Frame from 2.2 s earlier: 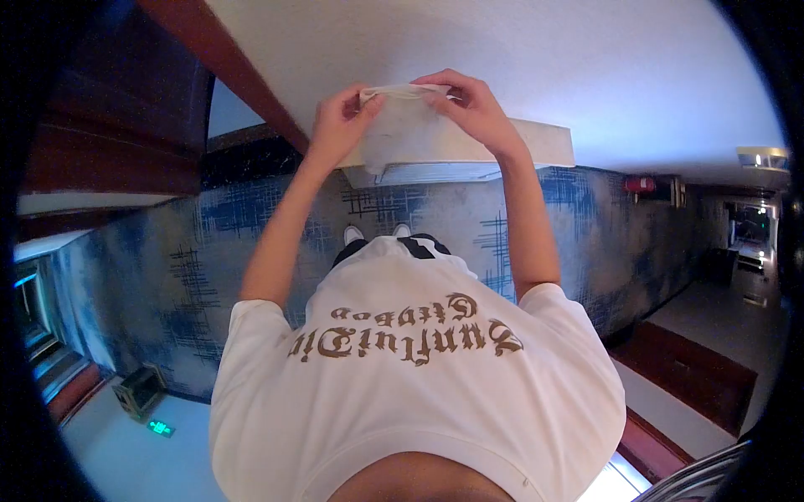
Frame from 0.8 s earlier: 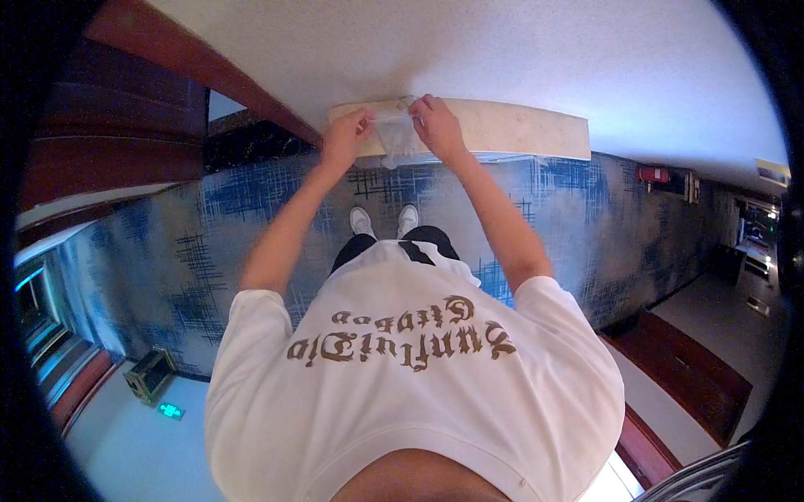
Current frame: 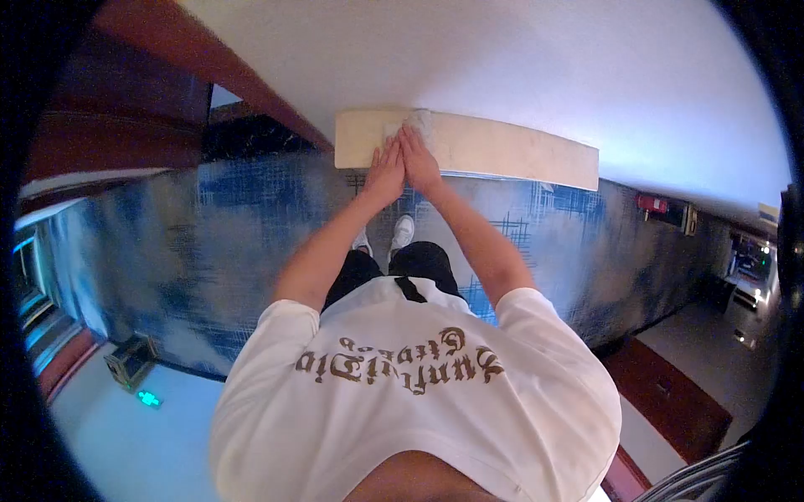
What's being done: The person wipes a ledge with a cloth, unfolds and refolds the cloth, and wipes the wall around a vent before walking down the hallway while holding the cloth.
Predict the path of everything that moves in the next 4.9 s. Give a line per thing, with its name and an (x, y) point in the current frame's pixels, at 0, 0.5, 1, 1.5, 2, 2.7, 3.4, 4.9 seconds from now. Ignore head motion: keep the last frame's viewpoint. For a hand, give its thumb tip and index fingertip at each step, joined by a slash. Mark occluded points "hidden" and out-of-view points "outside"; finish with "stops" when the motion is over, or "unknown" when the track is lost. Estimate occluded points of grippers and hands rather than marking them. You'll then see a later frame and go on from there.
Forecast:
white cleaning cloth: (408, 127) (355, 127) (346, 134) (392, 125) (348, 128) (335, 139) (346, 162) (359, 166)
left hand: (398, 172)/(400, 143) (360, 165)/(349, 136) (342, 182)/(336, 152) (385, 164)/(385, 134) (344, 165)/(335, 140) (350, 188)/(332, 157) (343, 189)/(342, 174) (355, 197)/(353, 179)
right hand: (401, 154)/(400, 131) (349, 153)/(347, 126) (335, 164)/(334, 138) (380, 148)/(386, 123) (337, 151)/(339, 126) (333, 157)/(336, 141) (340, 168)/(349, 170) (348, 167)/(352, 156)

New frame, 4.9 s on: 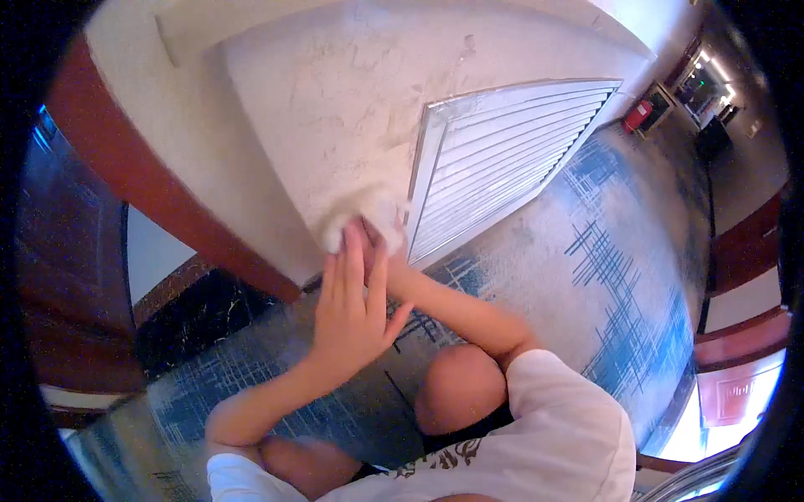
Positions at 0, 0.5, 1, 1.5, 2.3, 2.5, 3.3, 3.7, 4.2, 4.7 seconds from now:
white cleaning cloth: (367, 216) (329, 112) (361, 292) (361, 225) (246, 219) (221, 188) (328, 273) (335, 277) (360, 296) (384, 333)
left hand: (405, 302)/(373, 243) (392, 239)/(363, 145) (367, 344)/(362, 313) (367, 306)/(358, 267) (311, 313)/(264, 273) (304, 269)/(255, 217) (347, 322)/(347, 303) (349, 347)/(346, 329) (347, 326)/(337, 303) (376, 336)/(376, 335)
right hand: (340, 242)/(335, 219) (306, 174)/(330, 109) (368, 310)/(353, 298) (353, 263)/(336, 245) (282, 266)/(271, 247) (266, 223)/(255, 200) (345, 298)/(346, 289) (347, 297)/(343, 287) (360, 315)/(351, 307) (383, 318)/(384, 308)

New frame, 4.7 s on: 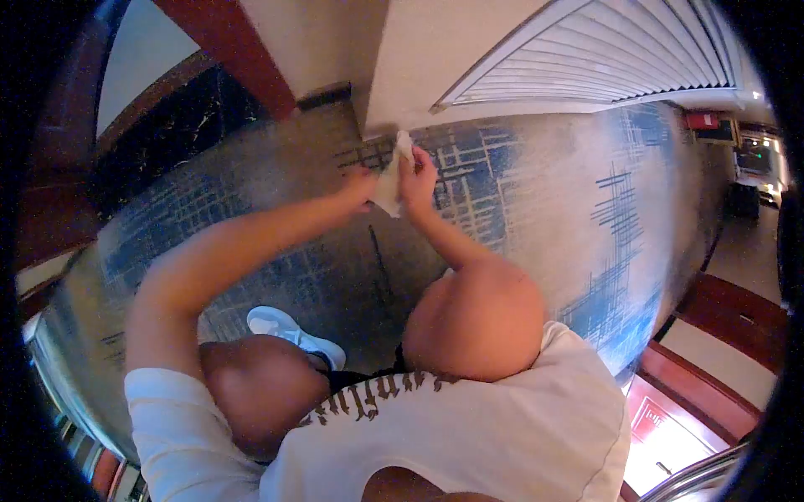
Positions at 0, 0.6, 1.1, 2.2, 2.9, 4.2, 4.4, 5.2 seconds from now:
white cleaning cloth: (392, 179) (395, 132) (406, 102) (439, 64) hidden hidden hidden hidden
left hand: (379, 180)/(377, 180) (391, 142)/(396, 135) (389, 125)/(393, 114) (398, 93)/(395, 70) unknown
right hand: (401, 159)/(405, 147) (404, 130)/(409, 126) (411, 103)/(423, 103) (436, 80)/(456, 62) unknown

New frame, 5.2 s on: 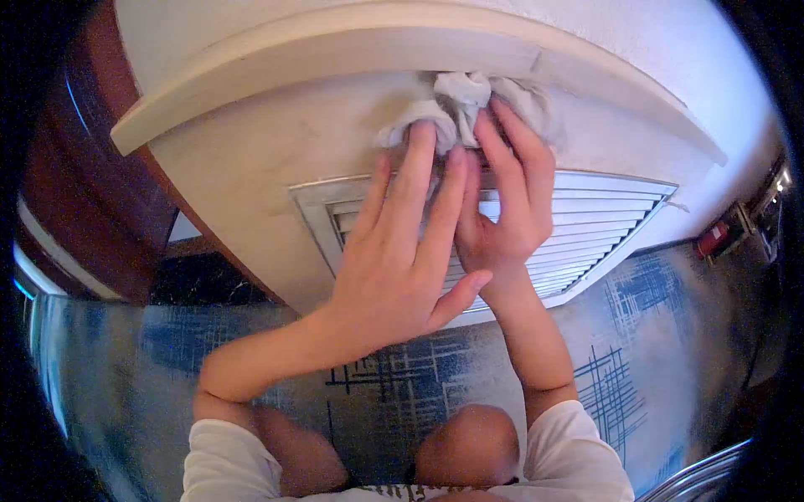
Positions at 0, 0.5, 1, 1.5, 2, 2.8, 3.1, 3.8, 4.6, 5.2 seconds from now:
white cleaning cloth: (465, 108) (303, 116) (566, 130) (640, 141) (693, 163) (707, 169) (717, 175) (635, 259) (608, 285) (644, 257)
left hand: (480, 275)/(459, 154) (358, 270)/(290, 176) (572, 264)/(560, 169) (631, 243)/(631, 176) (686, 237)/(689, 188) (704, 227)/(702, 186) (713, 220)/(715, 188) (631, 299)/(635, 267) (600, 317)/(602, 291) (636, 289)/(636, 266)
right hand: (462, 150)/(480, 120) (311, 186)/(288, 148) (540, 166)/(572, 135) (621, 173)/(637, 148) (686, 184)/(693, 171) (697, 187)/(706, 172) (707, 190)/(714, 179) (619, 266)/(630, 259) (598, 286)/(605, 284) (633, 267)/(639, 260)

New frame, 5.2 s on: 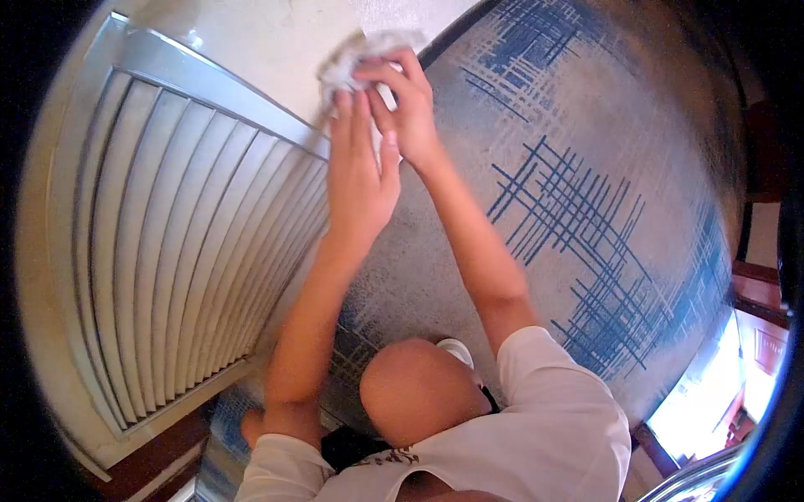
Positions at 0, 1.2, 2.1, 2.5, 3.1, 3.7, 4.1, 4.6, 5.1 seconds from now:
white cleaning cloth: (364, 60) (387, 158) (290, 318) (311, 273) (269, 341) (285, 308) (262, 350) (288, 301) (263, 349)
left hand: (391, 134)/(360, 93) (411, 180)/(393, 158) (301, 320)/(308, 313) (309, 278)/(312, 276) (266, 346)/(263, 345) (297, 308)/(291, 305) (269, 348)/(271, 344) (299, 304)/(299, 301) (267, 349)/(268, 349)
right hand: (370, 91)/(359, 75) (391, 161)/(395, 153) (289, 318)/(289, 308) (321, 261)/(322, 252) (274, 337)/(271, 325) (282, 313)/(284, 311) (260, 356)/(261, 354) (295, 310)/(292, 306) (264, 348)/(266, 348)

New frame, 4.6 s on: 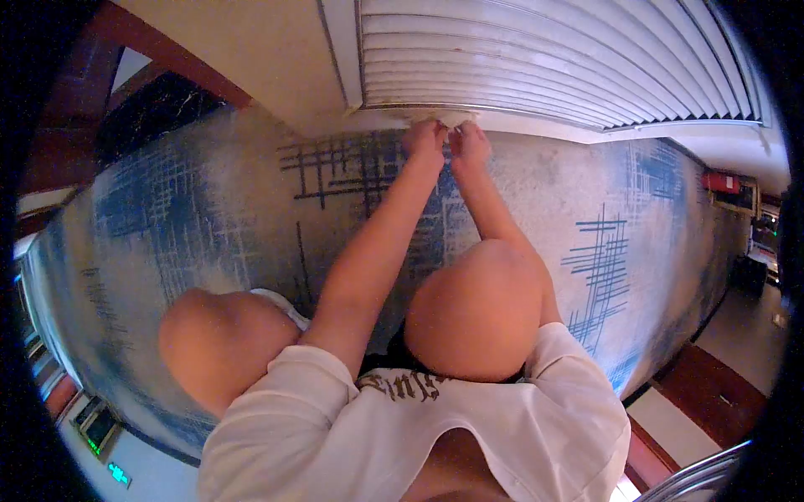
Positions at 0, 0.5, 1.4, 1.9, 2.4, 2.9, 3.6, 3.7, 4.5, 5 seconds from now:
white cleaning cloth: (445, 118) (349, 124) (373, 125) (329, 123) (326, 124) (335, 130) (362, 125) (385, 129) (391, 249) hidden
left hand: (441, 130)/(440, 128) (341, 130)/(340, 130) (371, 137)/(369, 131) (336, 134)/(333, 127) (320, 126)/(314, 128) (328, 131)/(325, 131) (358, 134)/(358, 131) (373, 128)/(376, 126) (364, 257)/(371, 236) unknown
right hand: (451, 132)/(455, 126) (370, 124)/(370, 126) (396, 122)/(395, 125) (356, 120)/(356, 123) (342, 136)/(340, 132) (352, 137)/(350, 129) (382, 127)/(379, 127) (404, 131)/(401, 132) (564, 488)/(578, 458) unknown

